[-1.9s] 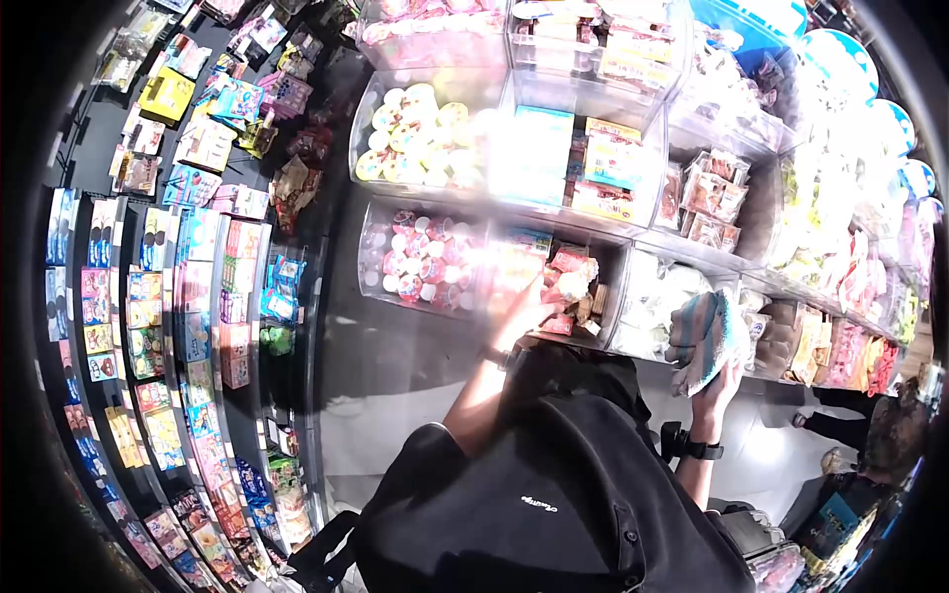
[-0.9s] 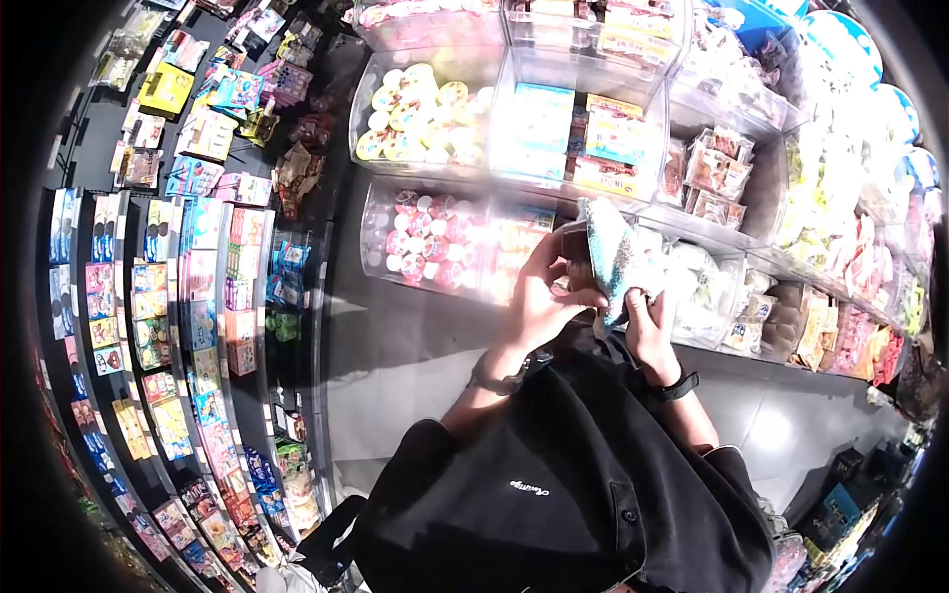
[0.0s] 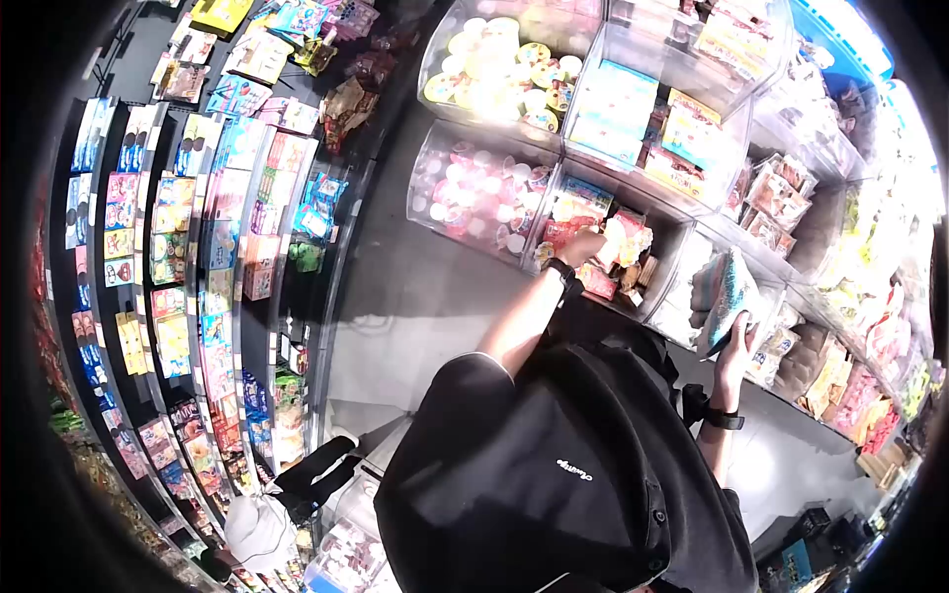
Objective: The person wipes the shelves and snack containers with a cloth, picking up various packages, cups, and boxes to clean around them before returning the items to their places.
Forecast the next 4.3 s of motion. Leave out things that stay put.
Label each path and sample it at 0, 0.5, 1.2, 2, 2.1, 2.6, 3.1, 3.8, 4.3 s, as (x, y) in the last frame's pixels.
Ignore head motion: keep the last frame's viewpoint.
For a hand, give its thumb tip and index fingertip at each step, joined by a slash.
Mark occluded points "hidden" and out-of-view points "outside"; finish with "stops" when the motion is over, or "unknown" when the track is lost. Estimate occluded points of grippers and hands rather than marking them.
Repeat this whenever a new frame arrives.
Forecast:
blue and white striped cloth: (724, 301) (723, 305) (721, 305) (725, 302) (728, 303) (727, 301) (726, 297) (730, 325) (760, 350)
pink jelly cup with blue label: hidden hidden hidden hidden hidden (504, 193) (540, 173) (714, 320) (716, 344)
left hand: (607, 241)/(609, 253) (531, 214)/(534, 203) (524, 192)/(498, 179) (508, 189)/(490, 172) (509, 188)/(489, 170) (517, 193)/(492, 176) (529, 187)/(522, 171) (716, 334)/(696, 265) (714, 356)/(714, 318)
right hand: (742, 313)/(750, 303) (748, 323)/(754, 315) (743, 328)/(749, 320) (742, 326)/(746, 316) (743, 326)/(747, 316) (746, 325)/(749, 315) (744, 316)/(743, 305) (737, 353)/(744, 326) (746, 388)/(771, 363)

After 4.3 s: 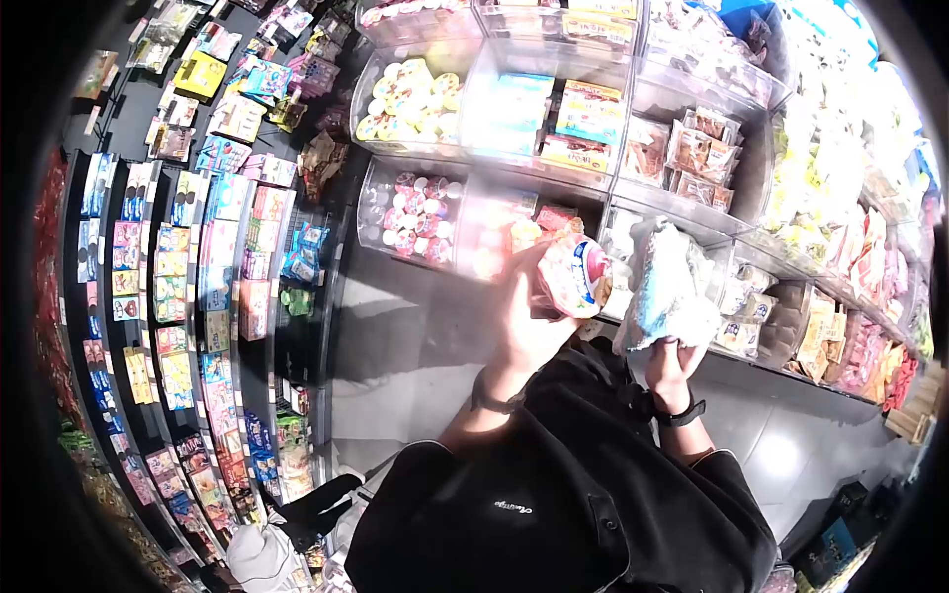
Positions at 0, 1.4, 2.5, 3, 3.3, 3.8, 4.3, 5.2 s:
blue and white striped cloth: (666, 288) (627, 276) (601, 288) (601, 300) (610, 294) (743, 346) (795, 362) (780, 329)
pink jelly cup with blue label: (572, 276) (437, 254) (430, 189) hidden hidden hidden hidden hidden
clear packet with pale green cake: hidden hidden hidden hidden hidden hidden (679, 251) (762, 301)
left hand: (583, 292)/(551, 246) (469, 256)/(437, 230) (418, 182)/(425, 182) (443, 202)/(432, 190) (451, 203)/(444, 189) (630, 262)/(631, 247) (673, 277)/(684, 258) (778, 335)/(758, 285)
right hand: (659, 333)/(687, 301) (657, 297)/(663, 281) (614, 302)/(629, 294) (615, 312)/(625, 303) (629, 306)/(637, 294) (742, 362)/(746, 349) (789, 379)/(794, 369) (781, 363)/(789, 345)

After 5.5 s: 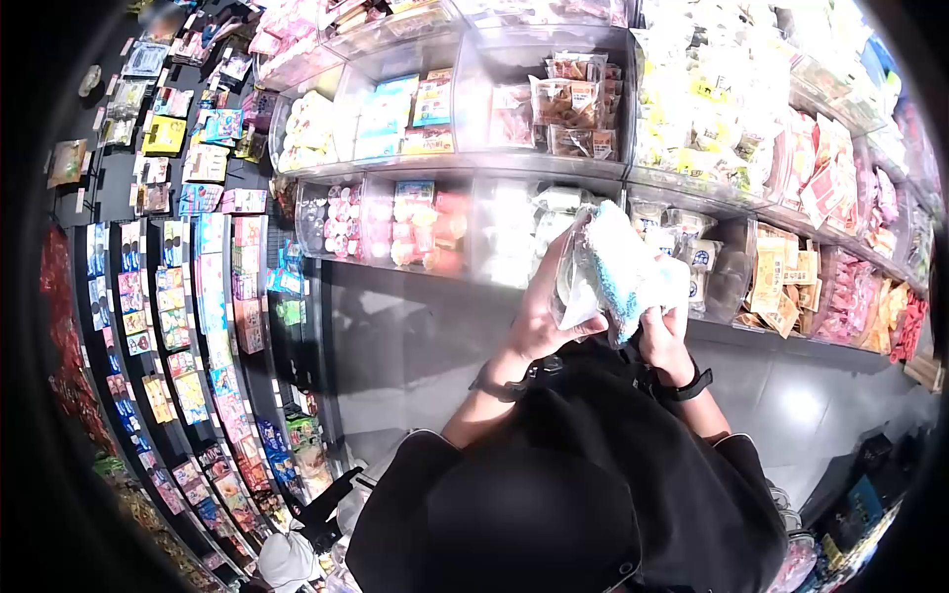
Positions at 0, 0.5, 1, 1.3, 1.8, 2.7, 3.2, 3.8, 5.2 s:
blue and white striped cloth: (626, 270) (655, 287) (706, 342) (716, 346) (816, 326) (812, 312) (812, 324) (811, 310) (803, 306)
clear packet with pale green cake: (575, 279) (522, 211) (534, 220) (534, 218) hidden hidden hidden hidden hidden
white cake packet with blue logo: (662, 245) (662, 245) (662, 245) (662, 245) (669, 242) (713, 261) (785, 312) (803, 329) (763, 271)
left hand: (611, 329)/(577, 228) (548, 240)/(533, 207) (544, 247)/(536, 208) (551, 245)/(544, 216) (682, 250)/(666, 222) (721, 253)/(718, 245) (795, 299)/(778, 255) (827, 361)/(804, 269) (799, 317)/(772, 265)
right hand: (638, 304)/(640, 277) (689, 288)/(675, 266) (704, 354)/(710, 337) (694, 374)/(708, 361) (797, 347)/(814, 332) (823, 317)/(819, 294) (811, 359)/(802, 339) (812, 339)/(808, 313) (805, 343)/(819, 322)

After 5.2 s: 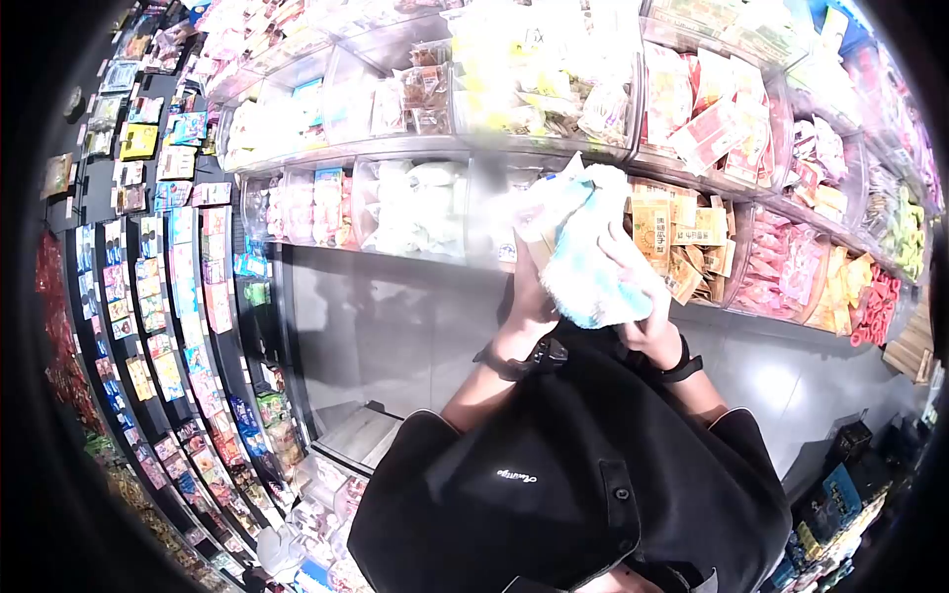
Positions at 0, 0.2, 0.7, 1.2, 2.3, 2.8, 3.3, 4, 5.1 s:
blue and white striped cloth: (593, 249) (632, 253) (622, 254) (639, 296) (756, 318) (764, 331) (763, 322) (677, 303) (679, 449)
white cake packet with blue logo: (549, 215) (561, 224) (560, 242) (557, 232) (565, 219) hidden hidden hidden hidden
orange snack packet: (651, 222) (651, 222) (651, 222) (651, 222) (651, 222) (678, 205) (699, 264) (643, 286) (702, 373)
left hand: (575, 261)/(556, 207) (572, 267)/(546, 209) (588, 280)/(562, 217) (549, 255)/(562, 222) (627, 236)/(623, 220) (676, 240)/(646, 194) (700, 273)/(699, 234) (655, 301)/(667, 266) (669, 386)/(689, 347)
right hand: (612, 295)/(616, 268) (631, 282)/(635, 256) (633, 294)/(634, 268) (649, 311)/(648, 282) (727, 343)/(751, 331) (737, 350)/(765, 339) (772, 329)/(763, 304) (674, 334)/(702, 309) (659, 480)/(685, 448)

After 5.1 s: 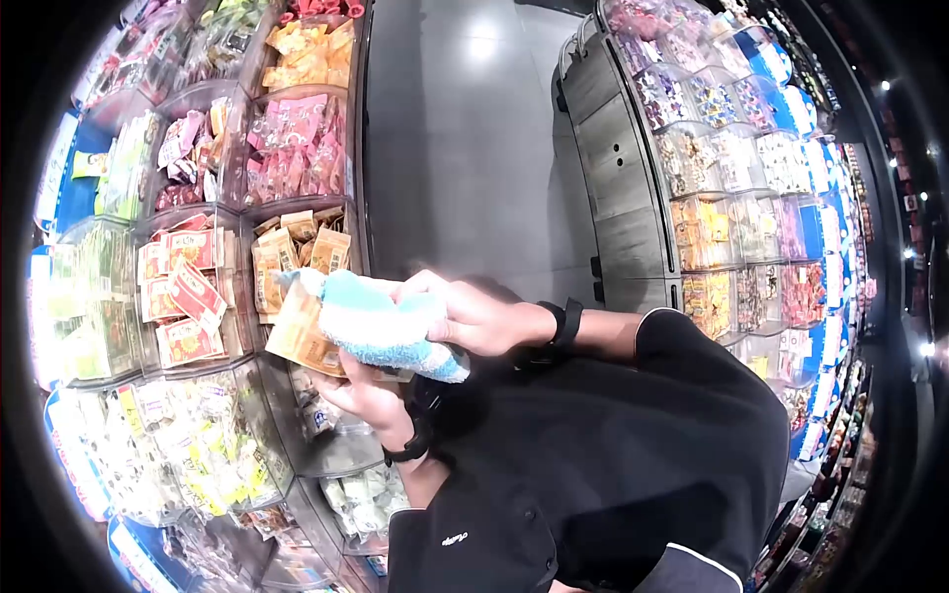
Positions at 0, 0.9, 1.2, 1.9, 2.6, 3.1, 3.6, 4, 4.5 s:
blue and white striped cloth: (383, 323) (348, 365) (304, 362) (249, 185) (218, 172) (218, 220) (251, 364) (233, 384) (226, 375)
orange snack packet: (308, 326) (267, 397) (245, 416) (250, 289) (213, 268) hidden hidden hidden hidden
red and white snack packet: (196, 295) (196, 295) (196, 295) (196, 295) (189, 291) (229, 304) (294, 380) (260, 415) (247, 409)
left hand: (341, 347)/(308, 331) (300, 402)/(277, 399) (275, 411)/(259, 413) (281, 294)/(273, 309) (178, 283)/(177, 305) (218, 299)/(199, 327) (265, 384)/(241, 414) (237, 408)/(226, 438) (234, 400)/(217, 440)
right hand: (426, 332)/(393, 298) (365, 354)/(337, 343) (321, 349)/(296, 343) (243, 153)/(240, 184) (202, 151)/(203, 190) (219, 203)/(211, 209) (275, 341)/(247, 351) (262, 353)/(238, 364) (245, 350)/(224, 355)

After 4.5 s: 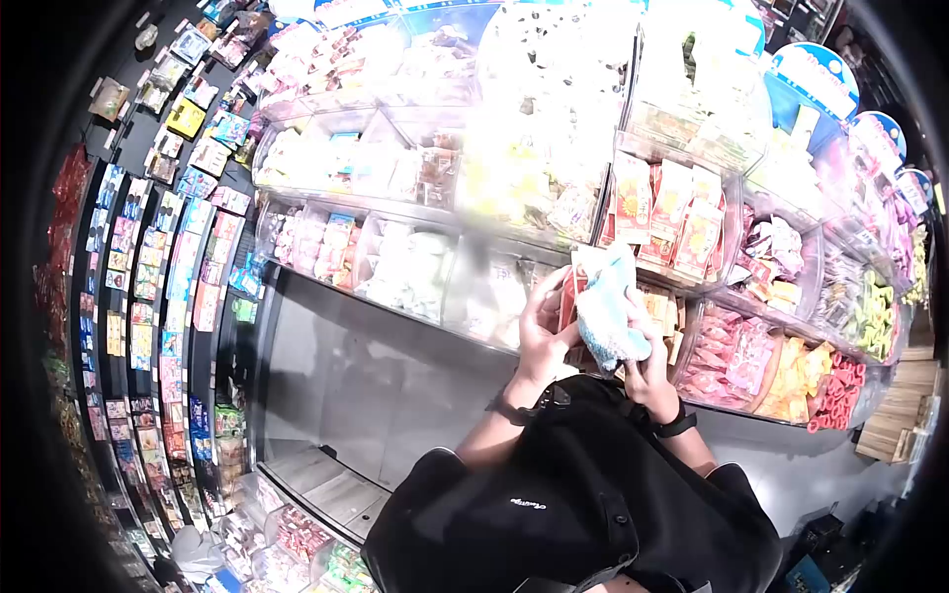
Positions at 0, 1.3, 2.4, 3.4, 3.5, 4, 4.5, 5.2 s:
blue and white striped cloth: (611, 308) (721, 351) (581, 329) (464, 267) (439, 268) (401, 260) (402, 272) (434, 288)
red and white snack packet: (572, 299) (635, 188) (605, 231) stops
clear packet with yellow-green label: hidden hidden (483, 180) (395, 240) (378, 237) (389, 252) (373, 240) (397, 251)
left hand: (593, 316)/(565, 265) (655, 212)/(627, 192) (492, 198)/(494, 192) (387, 257)/(392, 227) (377, 250)/(383, 215) (372, 263)/(403, 237) (343, 251)/(394, 234) (403, 251)/(402, 237)
right hand: (621, 342)/(628, 322) (738, 351)/(710, 339) (601, 344)/(585, 329) (459, 290)/(471, 263) (442, 303)/(447, 278) (403, 289)/(399, 269) (414, 307)/(404, 281) (441, 297)/(449, 277)

